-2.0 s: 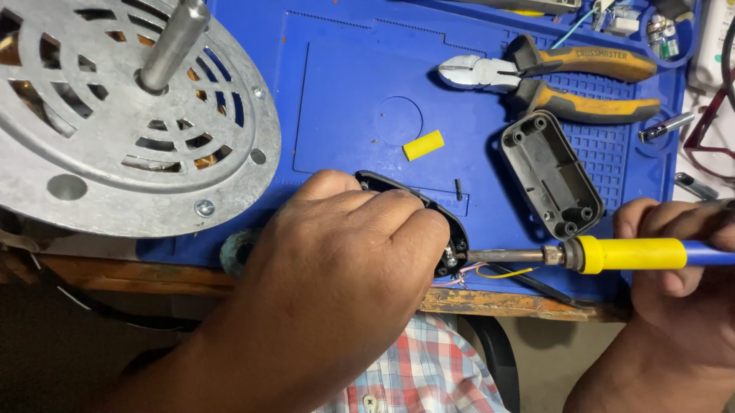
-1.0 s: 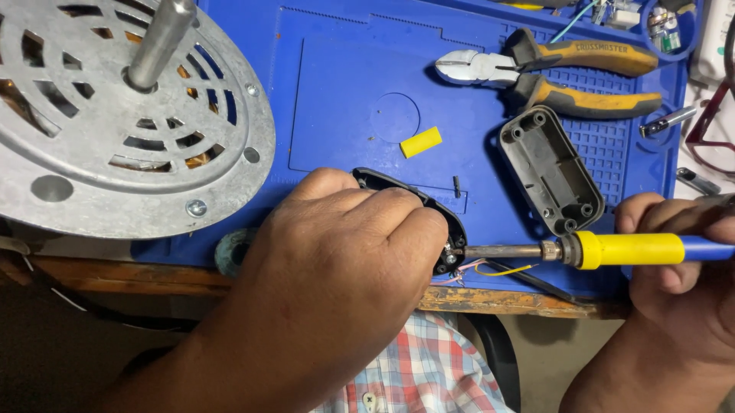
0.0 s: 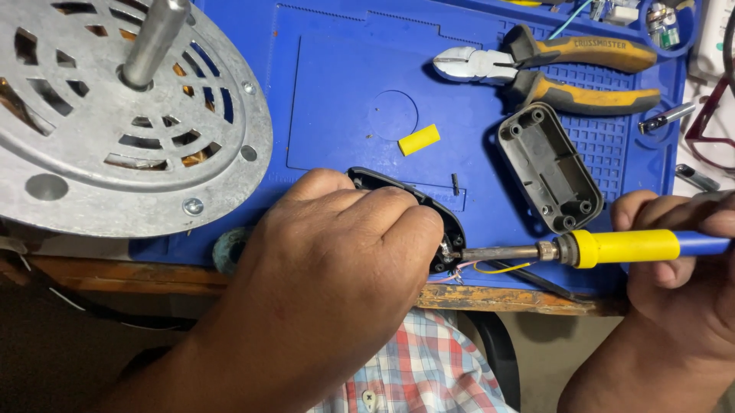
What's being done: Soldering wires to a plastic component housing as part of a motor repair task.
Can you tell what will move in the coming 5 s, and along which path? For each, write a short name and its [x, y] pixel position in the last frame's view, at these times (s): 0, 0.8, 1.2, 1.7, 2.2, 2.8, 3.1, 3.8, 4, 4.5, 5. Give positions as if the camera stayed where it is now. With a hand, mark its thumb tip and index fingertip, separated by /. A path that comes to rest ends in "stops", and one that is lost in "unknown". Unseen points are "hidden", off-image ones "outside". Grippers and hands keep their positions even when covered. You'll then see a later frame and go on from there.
yellow and blue soldering iron: [601, 248] [604, 244] [605, 244] [653, 161] [535, 209] [547, 217] [473, 228] [508, 235] [456, 239] [451, 245] [446, 249]
black motor cable with thin coloured wires: [117, 318] [117, 318] [117, 318] [89, 397] outside outside outside outside outside outside outside
left hand: [380, 232]/[387, 278] [384, 233]/[386, 279] [377, 230]/[381, 278] [419, 285]/[409, 305] [396, 358]/[386, 371] [406, 357]/[405, 378] [411, 364]/[412, 382] [422, 358]/[419, 381] [433, 365]/[426, 381] [430, 361]/[424, 380] [422, 367]/[416, 382]
right hand: [703, 265]/[711, 232] [728, 266]/[717, 229] [724, 264]/[718, 235] [628, 349]/[615, 260] [479, 355]/[534, 396] [495, 359]/[544, 399] [467, 357]/[495, 393] [478, 383]/[527, 405] [465, 368]/[495, 390] [482, 388]/[495, 395] [479, 386]/[499, 398]

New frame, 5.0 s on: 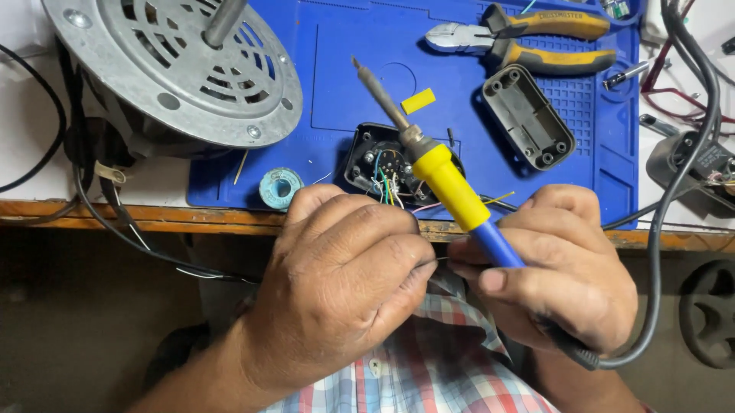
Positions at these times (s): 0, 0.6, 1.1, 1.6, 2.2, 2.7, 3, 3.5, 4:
yellow and blue soldering iron: [443, 176] [575, 196] [597, 240] [606, 278] [586, 279] [589, 278] [585, 278] [594, 276] [614, 278]
light blue solder spool: [280, 188] [280, 188] [275, 275] [391, 270] [397, 277] [396, 273] [398, 270] [314, 210] [307, 179]
black motor cable with thin coloured wires: [204, 271] [130, 273] [216, 256] [216, 256] [216, 256] [216, 256] [216, 256] [216, 256] [221, 250]
left hand: [429, 250]/[425, 260] [320, 266]/[307, 234] [307, 277]/[281, 230] [420, 292]/[404, 227] [423, 293]/[411, 231] [426, 291]/[412, 227] [426, 288]/[412, 225] [346, 213]/[316, 179] [428, 217]/[417, 199]
right hand: [476, 281]/[492, 282] [564, 258]/[619, 279] [604, 270]/[593, 286] [696, 335]/[650, 328] [698, 323]/[680, 309] [701, 320]/[683, 307] [697, 323]/[680, 306] [692, 336]/[687, 298] [714, 333]/[644, 338]

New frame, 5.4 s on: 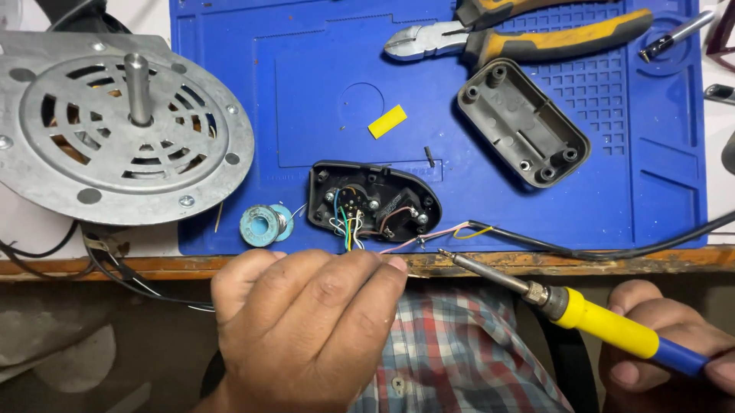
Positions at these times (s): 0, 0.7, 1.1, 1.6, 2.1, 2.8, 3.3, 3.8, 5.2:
yellow and blue soldering iron: [590, 317] [575, 304] [575, 306] [575, 306] [578, 307] [577, 309] [575, 311] [575, 313] [574, 318]
black motor cable with thin coloured wires: [193, 303] [203, 305] [206, 303] stops
left hand: [393, 261]/[396, 268] [402, 263]/[411, 274] [411, 264]/[409, 283] [415, 262]/[409, 286] [410, 263]/[407, 277] [417, 263]/[410, 278] [418, 268]/[408, 280] [415, 267]/[403, 287] [411, 278]/[401, 297]
right hand: [671, 383]/[709, 370] [694, 370]/[690, 351] [699, 371]/[687, 350] [683, 368]/[685, 351] [676, 371]/[685, 352] [664, 370]/[683, 355] [690, 372]/[686, 357] [668, 371]/[684, 356] [673, 377]/[680, 359]

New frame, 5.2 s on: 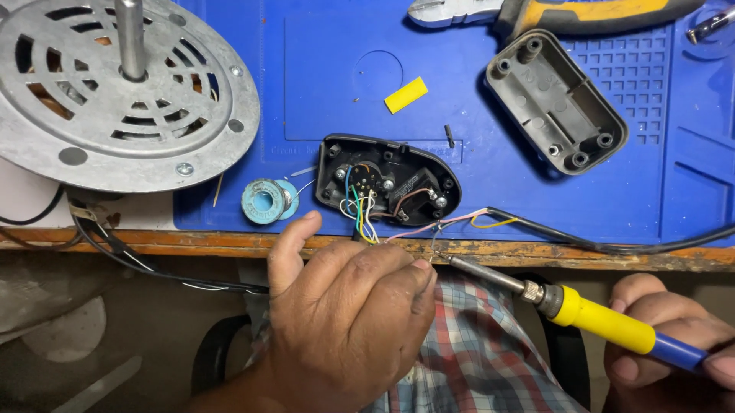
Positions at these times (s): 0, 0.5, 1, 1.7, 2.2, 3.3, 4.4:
yellow and blue soldering iron: [588, 315] [583, 317] [586, 318] [588, 322] [587, 321] [600, 329] [604, 330]
right hand: [690, 380]/[703, 364] [703, 382]/[699, 367] [688, 379]/[701, 366] [708, 390]/[701, 370] [713, 389]/[704, 372] [703, 390]/[706, 385] [699, 392]/[714, 382]

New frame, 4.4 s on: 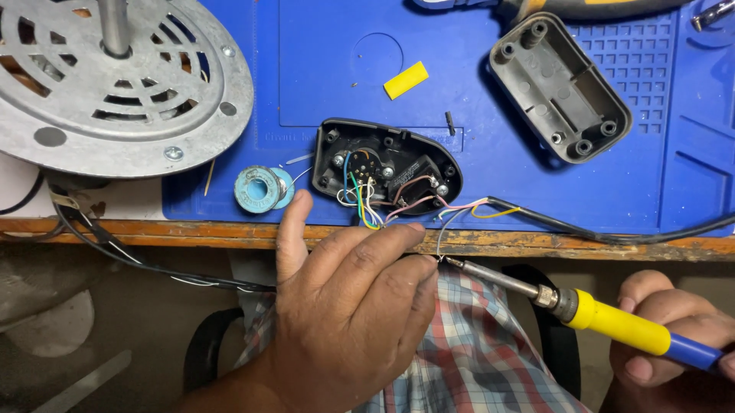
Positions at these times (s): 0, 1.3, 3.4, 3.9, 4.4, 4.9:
yellow and blue soldering iron: [603, 320] [625, 321] [660, 217] [637, 202] [631, 200] [632, 208]
black motor cable with thin coloured wires: [197, 279] [143, 293] [167, 276] [157, 282] [178, 280] [184, 275]
left hand: [431, 266]/[429, 274] [353, 267]/[349, 266] [339, 172]/[339, 168] [344, 184]/[342, 176] [369, 239]/[373, 249] [382, 244]/[373, 250]
right hand: [696, 381]/[712, 370] outside outside/[715, 295] outside outside outside

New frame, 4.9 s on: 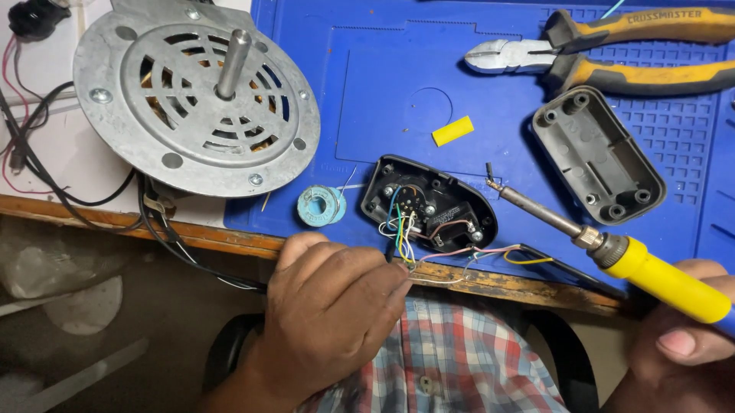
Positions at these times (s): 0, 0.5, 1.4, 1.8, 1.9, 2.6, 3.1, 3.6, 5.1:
yellow and blue soldering iron: [649, 271] [648, 268] [642, 256] [641, 255] [640, 254] [646, 254] [648, 254] [651, 258] [648, 252]
black motor cable with thin coloured wires: [237, 281] [238, 282] [260, 282] [260, 283] [260, 284] [251, 287] stops
left hand: [407, 276]/[398, 280] [393, 293]/[386, 308] [425, 290]/[433, 303] [421, 294]/[431, 313] [424, 296]/[432, 315] [450, 327]/[433, 302] [484, 317]/[458, 296] [439, 293]/[438, 321] [443, 300]/[452, 305]

